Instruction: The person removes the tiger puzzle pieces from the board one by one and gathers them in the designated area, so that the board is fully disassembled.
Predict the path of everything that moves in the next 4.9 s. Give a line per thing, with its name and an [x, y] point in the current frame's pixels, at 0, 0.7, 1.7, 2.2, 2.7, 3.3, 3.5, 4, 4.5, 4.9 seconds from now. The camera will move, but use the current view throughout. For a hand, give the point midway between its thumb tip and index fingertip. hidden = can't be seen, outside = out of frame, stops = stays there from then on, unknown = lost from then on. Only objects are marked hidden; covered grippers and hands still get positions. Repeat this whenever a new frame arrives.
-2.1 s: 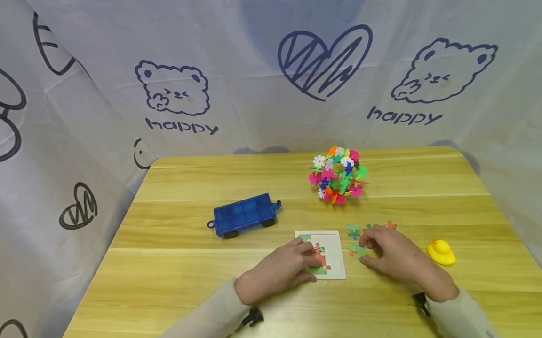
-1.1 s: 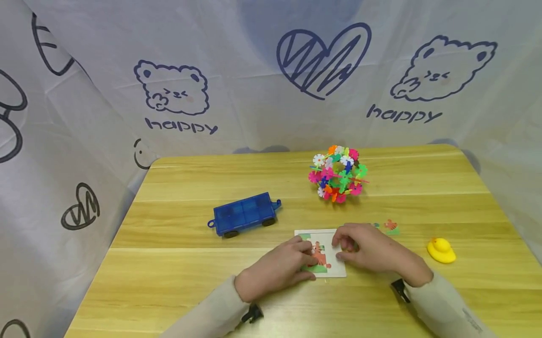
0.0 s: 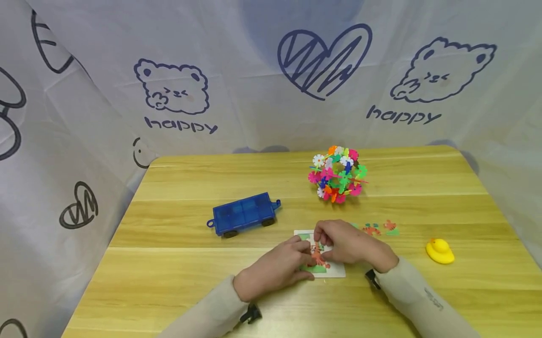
orange tiger-body puzzle piece: [318, 251] [319, 252] [362, 246] [379, 247] stops
right hand: [315, 246] [318, 242] [356, 235] [370, 235] [372, 232] [371, 232] [372, 232] [373, 232] [362, 237] [338, 250]

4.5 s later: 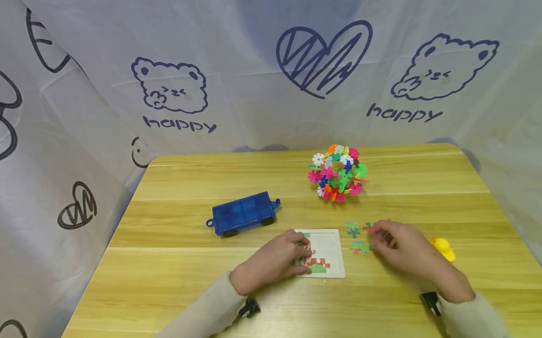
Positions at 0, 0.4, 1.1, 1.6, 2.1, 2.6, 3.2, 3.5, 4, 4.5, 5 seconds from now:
orange and green edge puzzle piece: [318, 267] [318, 267] [318, 267] [318, 267] [319, 267] [337, 253] [375, 241] [387, 235] [400, 244] stops
right hand: [362, 236] [338, 249] [317, 263] [318, 262] [319, 259] [338, 247] [373, 235] [386, 231] [394, 236] [392, 235] [387, 233]

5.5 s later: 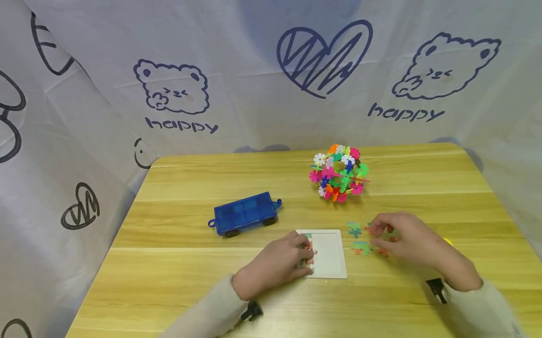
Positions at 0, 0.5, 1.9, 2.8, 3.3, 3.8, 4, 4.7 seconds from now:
green corner puzzle piece with orange tab: [308, 238] [308, 238] [308, 238] [308, 238] [306, 240] [308, 242] [307, 242] [346, 246]
right hand: [361, 235] [324, 239] [308, 234] [308, 235] [307, 238] [307, 236] [307, 235] [343, 239]

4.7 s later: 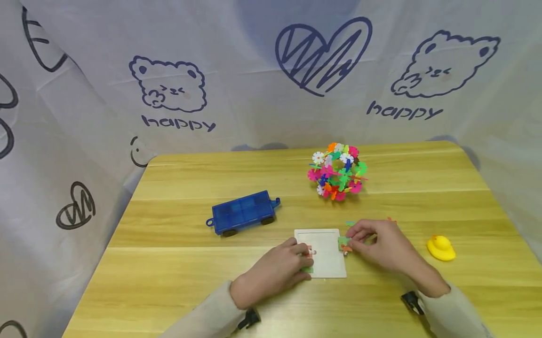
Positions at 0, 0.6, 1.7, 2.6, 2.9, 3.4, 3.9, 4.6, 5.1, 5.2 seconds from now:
green corner puzzle piece with orange tab: [345, 244] [360, 266] [361, 267] hidden hidden hidden hidden hidden [362, 265] [362, 265]
orange and white tiger-face puzzle piece: [311, 252] [311, 252] [311, 252] [311, 252] [308, 254] [308, 252] [307, 252] [321, 248] [351, 248] [356, 248]
left hand: [307, 268] [306, 270] [307, 265] [307, 255] [306, 254] [304, 252] stops
right hand: [342, 237] [355, 259] [351, 257] [311, 252] [310, 251] [305, 250] [305, 248] [321, 243] [348, 242] [353, 242]

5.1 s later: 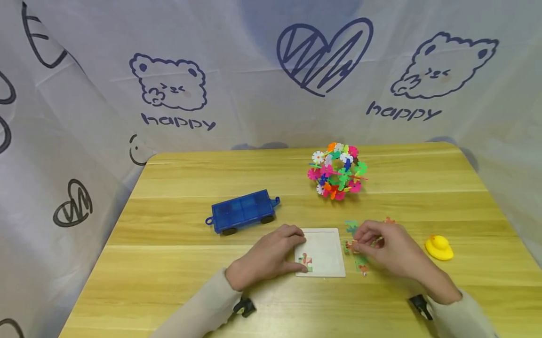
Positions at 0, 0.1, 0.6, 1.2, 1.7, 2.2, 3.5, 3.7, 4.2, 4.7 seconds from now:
orange and white tiger-face puzzle piece: [351, 247] [356, 247] [377, 258] [382, 263] [384, 264] hidden [386, 263] stops
green patterned corner puzzle piece: [305, 263] [305, 263] [305, 263] [305, 263] [305, 263] [305, 263] [307, 262] [307, 262] [327, 261] [375, 257]
left hand: [303, 249] [303, 249] [303, 250] [303, 250] [303, 252] [303, 252] [302, 259] stops
right hand: [347, 241] [353, 242] [369, 250] [377, 255] [378, 255] [350, 246] [302, 260] [302, 258] [322, 252] [367, 247]

